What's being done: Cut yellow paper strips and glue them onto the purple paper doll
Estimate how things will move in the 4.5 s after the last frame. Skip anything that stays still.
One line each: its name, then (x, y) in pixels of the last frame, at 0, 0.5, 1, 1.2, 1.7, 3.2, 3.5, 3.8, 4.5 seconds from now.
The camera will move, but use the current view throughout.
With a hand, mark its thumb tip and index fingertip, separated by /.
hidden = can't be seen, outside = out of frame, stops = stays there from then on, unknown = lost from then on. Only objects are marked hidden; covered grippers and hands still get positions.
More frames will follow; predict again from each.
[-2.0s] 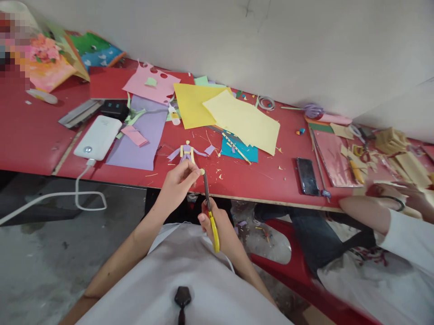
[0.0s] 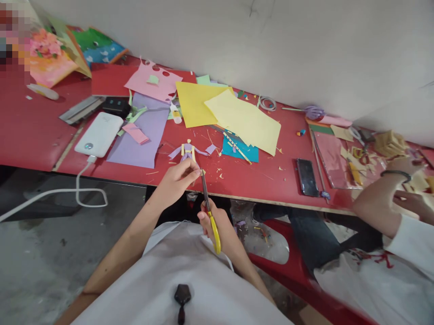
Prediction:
scissors with yellow and red handles: (207, 206) (208, 205) (208, 205) (209, 204) (211, 204) (246, 187) (248, 187) (248, 187) (250, 185)
small pale yellow paper piece: (202, 172) (203, 172) (204, 172) (204, 171) (199, 165) (210, 180) (210, 180) (209, 180) (208, 175)
left hand: (202, 170)/(197, 177) (202, 170)/(196, 177) (202, 170)/(197, 177) (202, 170)/(198, 177) (197, 165)/(195, 174) (209, 179)/(207, 182) (209, 179)/(207, 182) (205, 179)/(204, 184) (206, 174)/(205, 179)
right hand: (197, 211)/(200, 213) (197, 211)/(201, 213) (196, 211)/(201, 212) (196, 211)/(202, 211) (193, 211)/(204, 206) (212, 181)/(232, 184) (213, 181)/(233, 185) (214, 182)/(234, 185) (217, 179)/(235, 182)

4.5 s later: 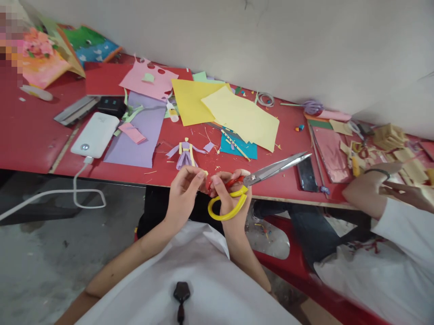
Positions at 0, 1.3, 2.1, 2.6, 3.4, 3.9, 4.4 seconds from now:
scissors with yellow and red handles: (248, 181) (244, 181) (242, 182) (238, 183) (209, 202) stops
left hand: (204, 172)/(203, 177) (210, 184)/(212, 176) (207, 180)/(211, 181) (206, 180)/(206, 176) (206, 172)/(202, 172) (206, 175)/(205, 174) (205, 175)/(206, 174)
right hand: (215, 177)/(233, 179) (215, 180)/(230, 179) (213, 181)/(228, 181) (213, 183)/(224, 182) (194, 215)/(198, 200) (196, 210)/(199, 201) (197, 207)/(198, 201)

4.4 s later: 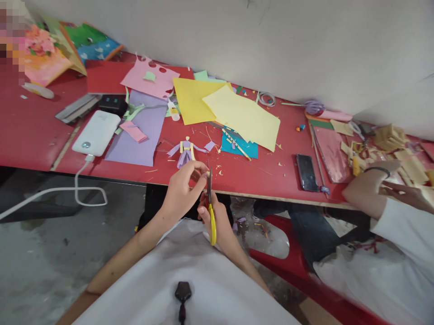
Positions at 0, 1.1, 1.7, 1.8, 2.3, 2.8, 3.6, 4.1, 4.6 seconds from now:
scissors with yellow and red handles: (210, 199) (210, 198) (210, 199) (210, 199) (210, 199) (209, 199) (209, 198) (209, 198) (231, 193)
left hand: (206, 174)/(207, 173) (205, 174)/(201, 174) (204, 172)/(197, 174) (204, 172)/(196, 173) (204, 173)/(198, 175) (202, 173)/(197, 174) (202, 172)/(197, 172) (202, 172)/(198, 171) (205, 173)/(201, 171)
right hand: (198, 206)/(199, 199) (198, 202)/(201, 201) (198, 206)/(200, 199) (198, 206)/(200, 200) (198, 207)/(200, 200) (196, 204)/(200, 198) (197, 202)/(201, 197) (198, 202)/(201, 198) (205, 194)/(219, 193)

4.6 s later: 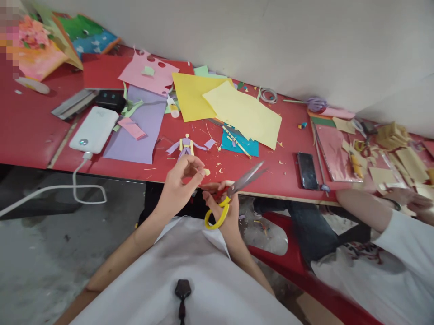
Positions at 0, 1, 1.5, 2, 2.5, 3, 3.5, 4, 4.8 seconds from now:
scissors with yellow and red handles: (231, 191) (244, 188) (244, 185) (247, 183) (244, 183) (243, 181) (242, 179) (239, 176) (215, 167)
small pale yellow paper piece: (207, 172) (213, 179) (212, 178) (210, 173) (212, 176) (198, 177) (210, 172) (210, 173) (187, 171)
left hand: (204, 171)/(201, 169) (213, 176)/(212, 179) (209, 176)/(209, 182) (209, 171)/(206, 175) (212, 175)/(210, 180) (197, 176)/(198, 179) (210, 173)/(209, 175) (209, 176)/(212, 171) (186, 173)/(187, 176)
right hand: (205, 192)/(219, 192) (214, 181)/(231, 183) (214, 180)/(230, 182) (217, 178)/(232, 179) (214, 179)/(229, 179) (215, 178)/(231, 179) (213, 175)/(227, 175) (214, 174)/(225, 173) (189, 172)/(201, 167)

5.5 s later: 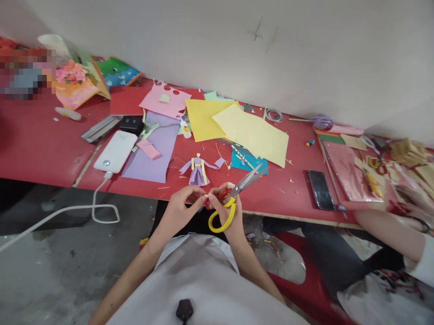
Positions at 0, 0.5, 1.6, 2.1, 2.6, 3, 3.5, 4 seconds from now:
scissors with yellow and red handles: (235, 192) (240, 195) (243, 199) (242, 198) (243, 196) (245, 196) (242, 196) (241, 196)
small pale yellow paper piece: (207, 196) (213, 197) (216, 195) (214, 192) (215, 190) (216, 193) (216, 195) (215, 197)
left hand: (205, 196)/(205, 197) (212, 198)/(210, 200) (214, 198)/(212, 200) (211, 195)/(211, 198) (210, 197)/(213, 196) (211, 196)/(213, 193) (214, 196)/(216, 197) (212, 197)/(213, 197)
right hand: (210, 195)/(221, 190) (216, 196)/(226, 193) (220, 197)/(229, 195) (217, 196)/(228, 193) (218, 194)/(229, 192) (220, 194)/(230, 192) (220, 195)/(228, 193) (219, 196)/(226, 194)

